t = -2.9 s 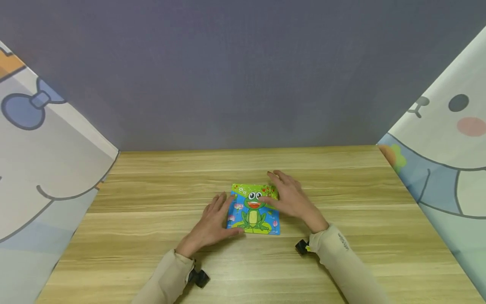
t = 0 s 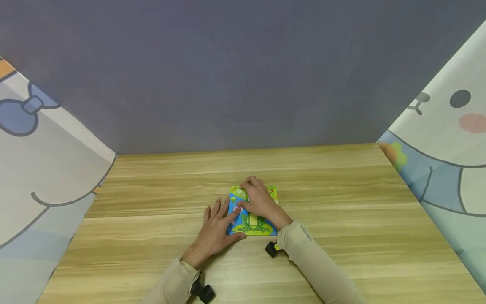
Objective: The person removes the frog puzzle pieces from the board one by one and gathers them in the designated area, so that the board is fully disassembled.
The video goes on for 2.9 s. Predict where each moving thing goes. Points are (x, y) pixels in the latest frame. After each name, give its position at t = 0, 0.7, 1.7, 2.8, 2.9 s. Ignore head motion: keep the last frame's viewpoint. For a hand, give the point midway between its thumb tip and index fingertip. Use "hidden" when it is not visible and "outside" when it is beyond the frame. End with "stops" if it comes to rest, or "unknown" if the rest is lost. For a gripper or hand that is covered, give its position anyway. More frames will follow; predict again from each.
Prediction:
green and blue corner puzzle piece with white flowers: (239, 193) (238, 193) (242, 189) (277, 182) (280, 182)
right hand: (237, 198) (235, 195) (245, 185) (282, 177) (285, 177)

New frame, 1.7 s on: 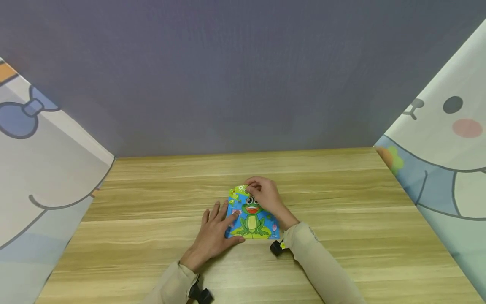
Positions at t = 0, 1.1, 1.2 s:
green and blue corner puzzle piece with white flowers: (241, 192) (276, 185) (278, 185)
right hand: (244, 188) (281, 180) (283, 180)

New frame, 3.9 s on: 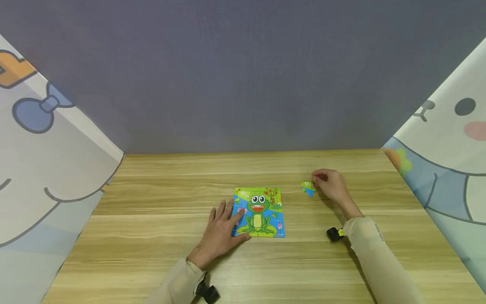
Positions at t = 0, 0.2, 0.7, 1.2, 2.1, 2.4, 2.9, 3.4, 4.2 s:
right hand: (315, 177) (308, 173) (278, 179) (257, 187) (246, 198) (245, 201) (245, 203) (247, 199) (256, 194)

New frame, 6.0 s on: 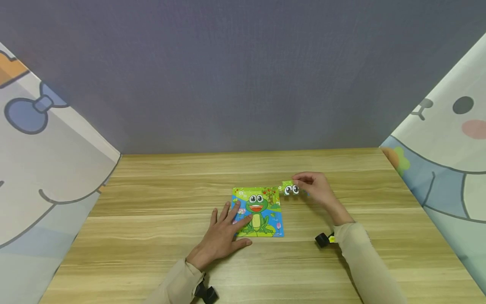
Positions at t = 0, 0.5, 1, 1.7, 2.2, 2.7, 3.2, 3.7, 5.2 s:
puzzle piece with frog eyes: (291, 187) (309, 185) (324, 185) stops
right hand: (295, 182) (315, 179) (331, 179) (335, 180) (335, 181) (335, 179) (314, 178) (285, 185) (264, 204)

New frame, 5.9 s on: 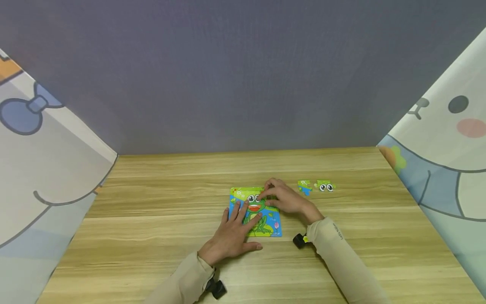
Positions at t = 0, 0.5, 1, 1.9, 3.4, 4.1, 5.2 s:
green corner puzzle piece with fruit tree: (270, 196) (269, 196) (268, 196) (268, 195) (286, 187) (307, 181) (342, 183)
right hand: (260, 206) (261, 206) (260, 200) (266, 196) (290, 181) (314, 175) (350, 176)

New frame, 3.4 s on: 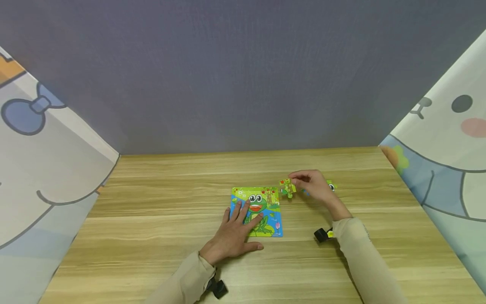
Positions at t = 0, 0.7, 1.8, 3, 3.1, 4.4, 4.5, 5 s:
green corner puzzle piece with fruit tree: (287, 187) (309, 181) (344, 183) stops
right hand: (292, 181) (316, 175) (352, 176) (349, 175) (343, 174) (255, 199) (252, 201) (245, 207)

